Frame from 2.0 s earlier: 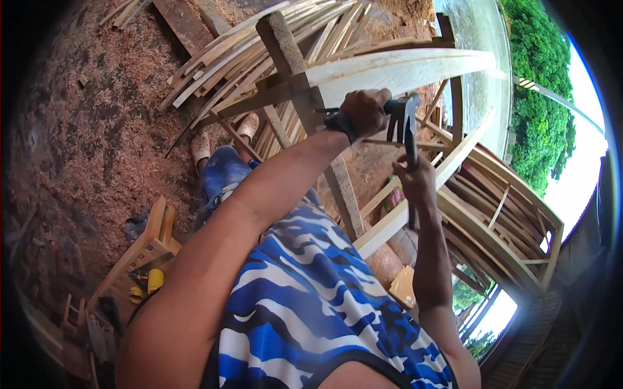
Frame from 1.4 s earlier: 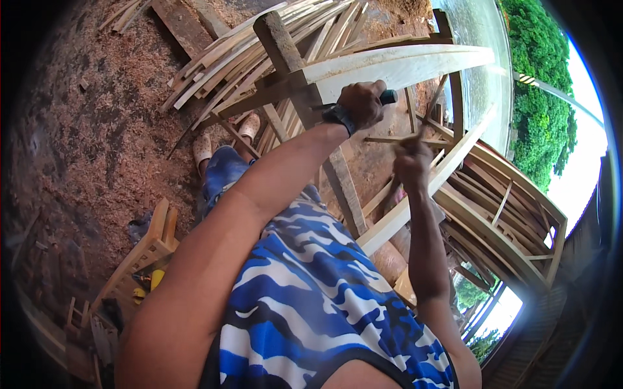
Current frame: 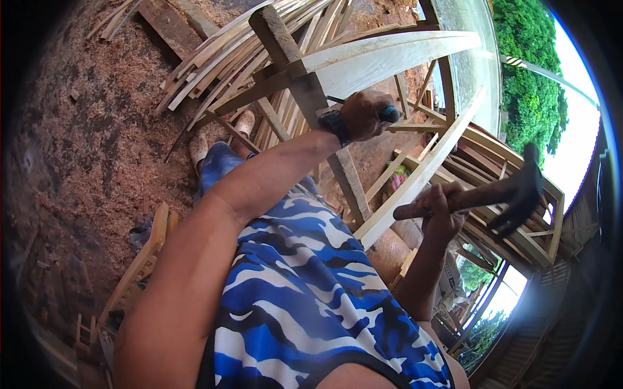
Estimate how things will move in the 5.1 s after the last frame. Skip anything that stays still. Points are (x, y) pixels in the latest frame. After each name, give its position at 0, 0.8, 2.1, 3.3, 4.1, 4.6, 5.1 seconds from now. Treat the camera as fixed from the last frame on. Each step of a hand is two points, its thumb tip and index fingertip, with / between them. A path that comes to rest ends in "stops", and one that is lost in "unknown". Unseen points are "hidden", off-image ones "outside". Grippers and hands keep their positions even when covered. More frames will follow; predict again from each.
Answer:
claw hammer with wooden handle: (479, 196) (408, 179) (433, 164) (448, 174) (482, 196) (480, 170) (469, 185)
left hand: (398, 119)/(387, 113) (386, 122)/(384, 114) (384, 114)/(383, 104) (388, 129)/(389, 126) (386, 118)/(383, 114) (384, 110)/(383, 106) (385, 117)/(378, 110)
right hand: (436, 185)/(438, 197) (396, 162)/(399, 171) (412, 153)/(409, 161) (420, 174)/(424, 190) (456, 184)/(453, 193) (455, 155)/(454, 166) (444, 164)/(442, 173)

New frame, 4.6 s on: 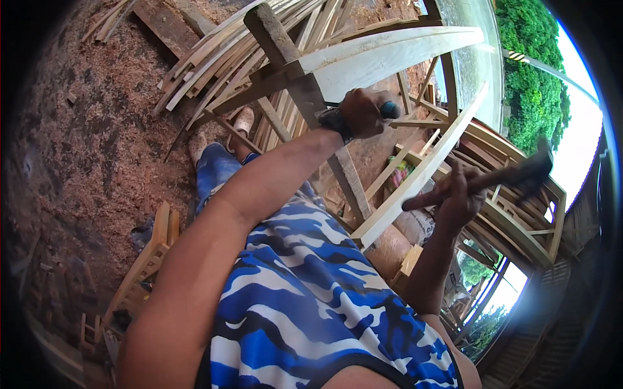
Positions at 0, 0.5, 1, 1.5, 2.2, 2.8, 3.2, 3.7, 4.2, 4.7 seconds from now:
claw hammer with wooden handle: (482, 183) (469, 195) (398, 160) (412, 154) (428, 173) (454, 177) (406, 152) (406, 160) (371, 183) (326, 156)
blue-handled chisel: (365, 108) (366, 111) (364, 112) (361, 106) (372, 133) (366, 114) (361, 108) (369, 94) (323, 140) (271, 120)
left hand: (386, 115)/(385, 111) (386, 122)/(380, 115) (387, 119)/(382, 113) (387, 107)/(382, 102) (388, 144)/(385, 141) (385, 120)/(384, 118) (381, 110)/(383, 103) (390, 97)/(378, 92) (317, 143)/(315, 131) (287, 143)/(277, 133)
right hand: (457, 165)/(455, 177) (445, 173)/(442, 182) (391, 165)/(392, 173) (398, 163)/(403, 173) (408, 172)/(412, 187) (431, 174)/(435, 188) (391, 158)/(398, 170) (389, 158)/(395, 175) (357, 194)/(358, 202) (311, 167)/(311, 167)

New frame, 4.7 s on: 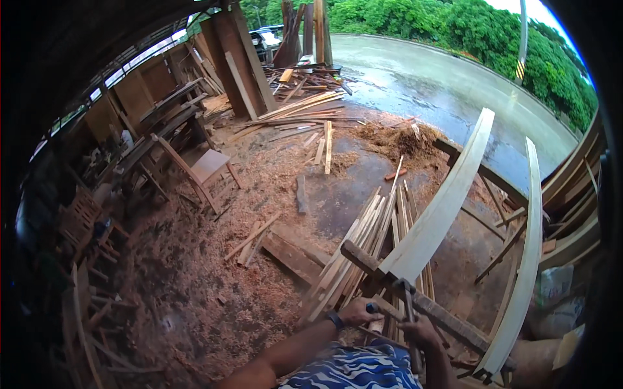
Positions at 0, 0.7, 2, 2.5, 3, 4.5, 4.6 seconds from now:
claw hammer with wooden handle: (410, 316) (279, 338) hidden (237, 328) (272, 323) (370, 289) (374, 290)
blue-handled chisel: (368, 308) (264, 337) hidden hidden hidden hidden hidden
long curved pale plank: (450, 199) (450, 199) (446, 215) (428, 239) (438, 234) stops
left hand: (381, 318)/(376, 315) (280, 337)/(273, 338) (263, 359)/(253, 358) (240, 334)/(236, 330) (273, 332)/(268, 325) (380, 285)/(374, 283) (384, 287)/(377, 285)
right hand: (401, 326)/(404, 327) (438, 243)/(430, 248) (442, 242)/(439, 258) (406, 290)/(412, 307) (385, 347)/(392, 353) outside outside

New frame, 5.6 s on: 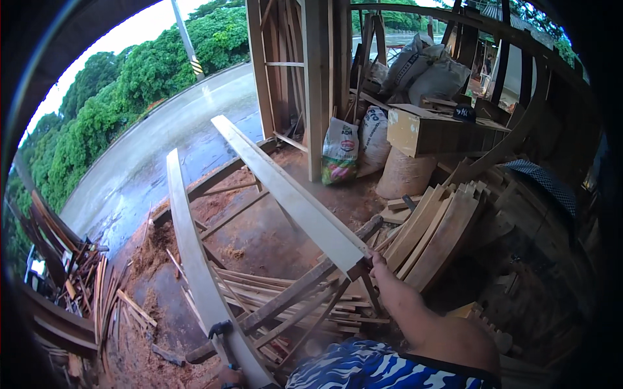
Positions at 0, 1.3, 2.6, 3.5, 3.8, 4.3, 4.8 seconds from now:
blue-handled chisel: hidden (259, 362) (318, 308) (348, 318) (354, 301) (355, 310) (357, 308)
long curved pale plank: (287, 194) (289, 200) (334, 235) stops
left hand: (239, 370)/(228, 370) (270, 362)/(260, 364) (324, 317)/(317, 314) (352, 327)/(355, 314) (362, 310)/(358, 283) (368, 316)/(362, 286) (369, 314)/(360, 287)
right hand: (367, 249)/(363, 255) (332, 245)/(342, 254) (434, 368)/(434, 370) (415, 372)/(417, 374) (444, 302)/(448, 302) (463, 208)/(467, 197) (462, 211)/(471, 201)

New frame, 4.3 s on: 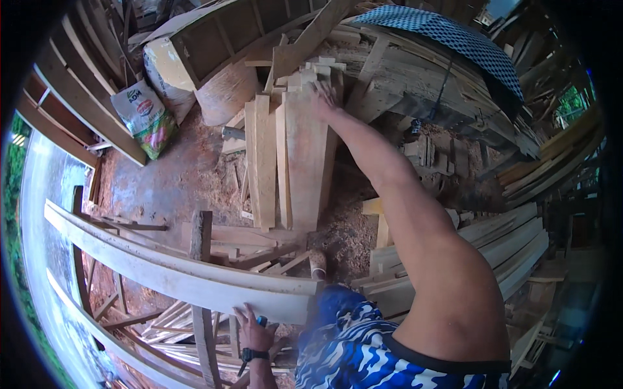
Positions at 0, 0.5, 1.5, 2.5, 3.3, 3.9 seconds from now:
blue-handled chisel: (257, 333) (259, 327) (252, 339) (249, 363) (281, 370) (279, 342)
short curved wooden piece with tenons: (307, 156) (314, 155) (358, 281) (367, 285) (362, 273) (370, 270)
left hand: (275, 324)/(243, 302) (275, 321)/(243, 302) (262, 340)/(252, 327) (264, 361)/(253, 353) (293, 366)/(285, 367) (300, 339)/(291, 328)
right hand: (314, 103)/(313, 83) (314, 111)/(321, 89) (402, 306)/(399, 281) (408, 286)/(413, 288) (380, 257)/(384, 264) (390, 265)/(395, 267)

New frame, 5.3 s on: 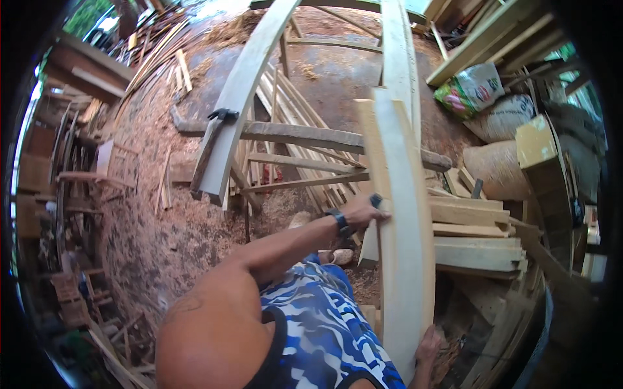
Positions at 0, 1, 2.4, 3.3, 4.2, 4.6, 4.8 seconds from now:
blue-handled chisel: (372, 202) (311, 218) (366, 238) (325, 210) (312, 214) (278, 206) (251, 198)
short curved wooden piece with tenons: (402, 233) (334, 196) (321, 184) stops
left hand: (388, 216)/(378, 216) (324, 211)/(320, 219) (220, 193)/(228, 176) (195, 231)/(199, 220) (167, 222)/(170, 212) (175, 221)/(179, 211) (177, 226)/(182, 216)
right hand: (432, 325)/(424, 333) (435, 196)/(441, 195) (348, 241)/(359, 236) (312, 228)/(319, 229) (302, 216)/(304, 223) (265, 206)/(272, 211) (242, 204)/(254, 208)

